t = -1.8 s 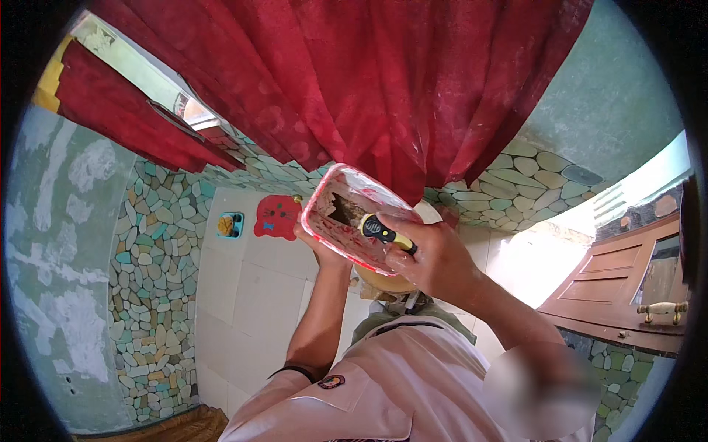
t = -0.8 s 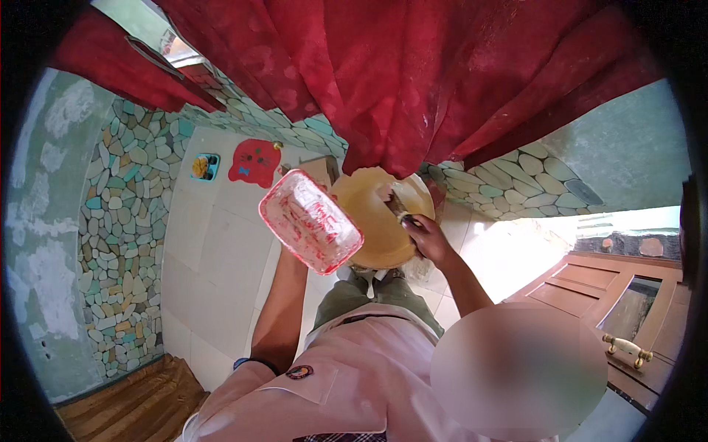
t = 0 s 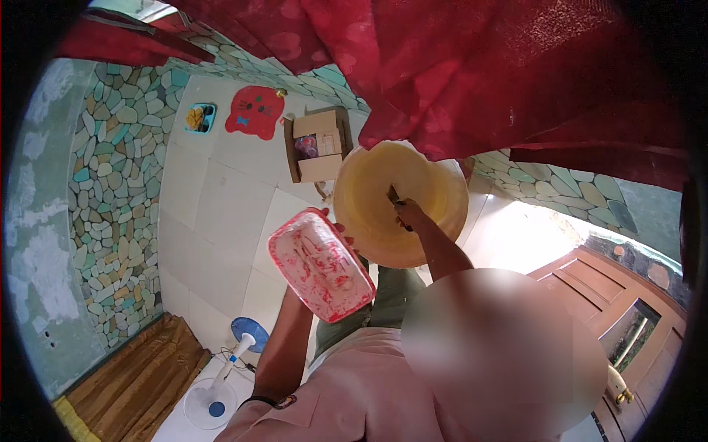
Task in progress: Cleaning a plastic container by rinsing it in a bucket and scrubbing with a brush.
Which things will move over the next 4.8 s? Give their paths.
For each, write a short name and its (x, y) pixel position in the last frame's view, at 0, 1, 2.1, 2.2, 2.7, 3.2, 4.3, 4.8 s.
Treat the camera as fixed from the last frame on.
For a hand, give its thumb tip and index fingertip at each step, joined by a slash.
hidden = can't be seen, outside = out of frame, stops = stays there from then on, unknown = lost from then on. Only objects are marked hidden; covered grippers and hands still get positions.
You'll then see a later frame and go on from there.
red rectangular plastic container: (321, 265) (387, 265) (370, 277) (370, 279) (374, 268) (354, 270) (370, 212) (388, 193)
scraper with black and yellow handle: (399, 206) (395, 209) (391, 216) (392, 217) (391, 211) (393, 219) (441, 206) (477, 249)
left hand: (304, 231)/(325, 212) (379, 225)/(402, 233) (355, 228)/(383, 237) (354, 228)/(383, 238) (353, 228)/(381, 234) (347, 230)/(380, 231) (346, 187)/(376, 182) (366, 176)/(364, 182)
right hand: (394, 205)/(397, 209) (391, 200)/(386, 203) (395, 185)/(384, 201) (399, 182)/(386, 198) (383, 199)/(381, 202) (382, 199)/(381, 202) (433, 190)/(430, 186) (474, 234)/(468, 226)

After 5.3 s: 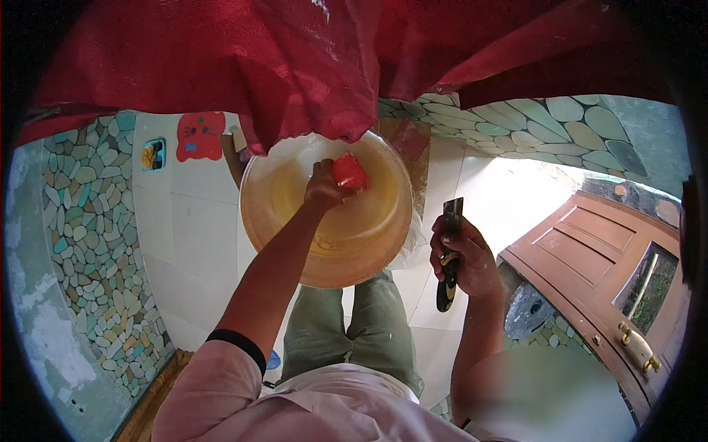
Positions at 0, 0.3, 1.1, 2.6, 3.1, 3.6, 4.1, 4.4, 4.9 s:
red rectangular plastic container: (350, 173) (341, 179) (334, 184) (293, 209) (284, 198) (286, 190) (307, 233) (311, 254) (262, 218)
scraper with black and yellow handle: (449, 256) (439, 255) (415, 252) (406, 241) (367, 273) (378, 275) (374, 247) (374, 229) (387, 254)
left hand: (350, 189)/(334, 162) (337, 196)/(330, 162) (323, 199)/(338, 171) (281, 251)/(256, 202) (265, 233)/(287, 205) (279, 236)/(243, 173) (288, 287)/(253, 212) (214, 238)/(266, 209) (210, 218)/(250, 190)
right hand: (447, 237)/(437, 228) (435, 237)/(423, 228) (413, 234)/(400, 225) (398, 235)/(391, 213) (368, 247)/(361, 234) (380, 248)/(374, 235) (362, 224)/(380, 186) (358, 237)/(365, 175) (392, 226)/(388, 219)

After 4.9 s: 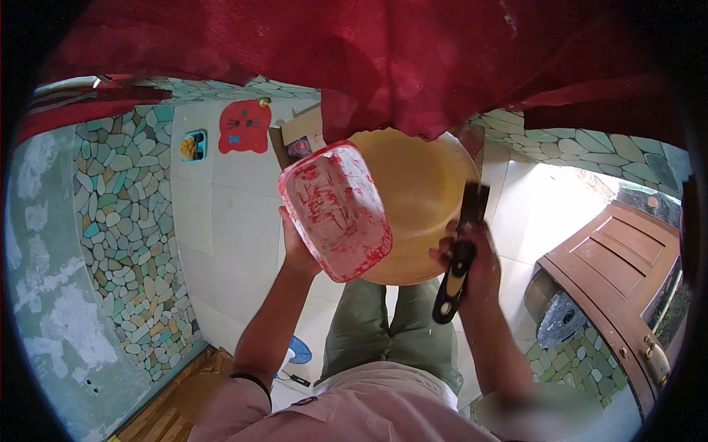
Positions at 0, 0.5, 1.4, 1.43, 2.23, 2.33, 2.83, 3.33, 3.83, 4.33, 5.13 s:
red rectangular plastic container: (335, 210) (341, 207) (332, 207) (333, 207) (331, 197) (330, 196) (334, 188) (333, 199) (317, 199) (325, 203) (332, 224)
scraper with black and yellow handle: (460, 253) (408, 243) (381, 220) (382, 219) (373, 207) (372, 207) (364, 192) (365, 196) (370, 224) (364, 223) (363, 221)
left hand: (281, 206)/(321, 181) (288, 213)/(329, 183) (265, 221)/(314, 181) (272, 219)/(316, 181) (279, 208)/(315, 171) (279, 205)/(316, 170) (290, 212)/(316, 170) (281, 203)/(319, 171) (264, 193)/(299, 169) (276, 177)/(314, 162) (301, 176)/(342, 178)
right hand: (467, 226)/(462, 219) (423, 271)/(423, 228) (392, 247)/(398, 230) (393, 246)/(399, 228) (384, 232)/(390, 208) (382, 229)/(388, 210) (374, 228)/(376, 201) (383, 232)/(379, 198) (384, 245)/(394, 225) (376, 243)/(376, 217) (357, 230)/(356, 217)

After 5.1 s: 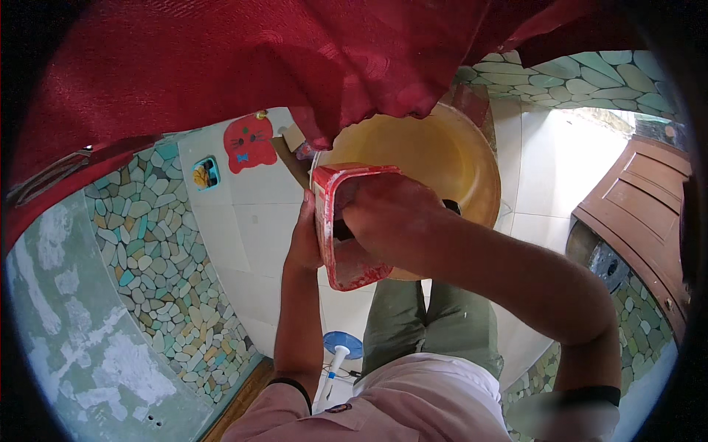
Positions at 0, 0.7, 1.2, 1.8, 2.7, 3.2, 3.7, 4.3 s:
scraper with black and yellow handle: (371, 223) (351, 239) (349, 248) (334, 221) (330, 235) (329, 225) (334, 203) (321, 205)
right hand: (366, 234)/(362, 220) (367, 255)/(366, 250) (371, 259)/(360, 246) (365, 243)/(360, 225) (350, 255)/(350, 237) (358, 243)/(361, 235) (352, 225)/(353, 206) (345, 226)/(346, 206)

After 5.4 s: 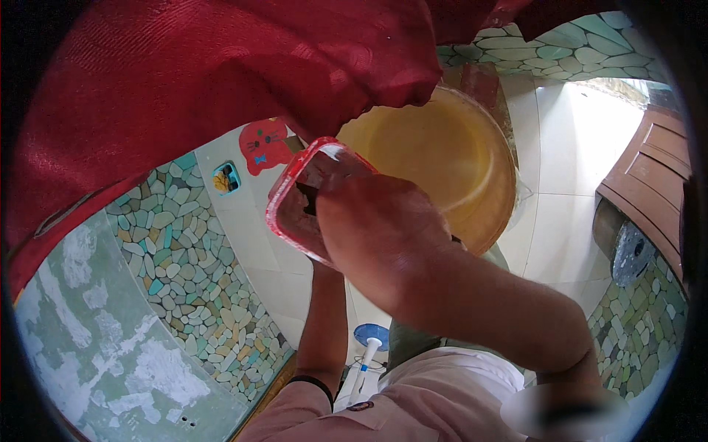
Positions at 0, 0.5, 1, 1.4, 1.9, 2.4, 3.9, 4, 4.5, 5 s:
red rectangular plastic container: hidden hidden hidden (353, 281) (360, 287) (369, 291) (403, 248) (393, 239) (421, 238) (392, 214)
scraper with black and yellow handle: (315, 200) (332, 232) (403, 212) (405, 186) (409, 204) (404, 205) (435, 145) (425, 149) (416, 164) (462, 204)
right hand: (340, 224)/(349, 221) (316, 217)/(330, 220) (396, 204)/(401, 216) (403, 184)/(402, 185) (401, 184)/(396, 186) (396, 175)/(389, 185) (423, 136)/(440, 131) (415, 136)/(433, 136) (426, 180)/(409, 186) (455, 183)/(442, 181)

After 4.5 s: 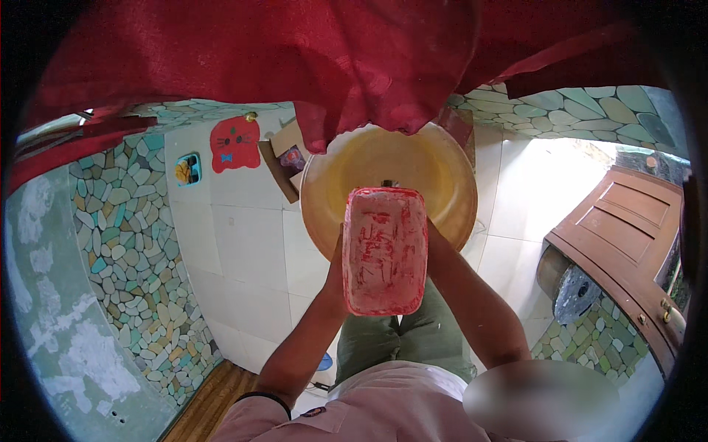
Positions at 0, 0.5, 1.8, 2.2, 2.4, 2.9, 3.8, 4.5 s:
red rectangular plastic container: (385, 251) (361, 225) (361, 233) (363, 218) (367, 206) (380, 190) (386, 183) (388, 179)
scraper with black and yellow handle: (389, 185) (431, 220) (406, 252) (452, 234) (467, 234) (455, 233) stops
left hand: (345, 230)/(377, 222) (316, 222)/(352, 207) (321, 226)/(355, 210) (323, 214)/(347, 199) (331, 196)/(359, 186) (357, 170)/(382, 171) (361, 171)/(383, 170) (365, 168)/(388, 164)
right hand: (396, 200)/(379, 203) (429, 201)/(417, 199) (397, 230)/(388, 219) (447, 215)/(441, 210) (463, 217)/(459, 210) (447, 217)/(445, 214) stops

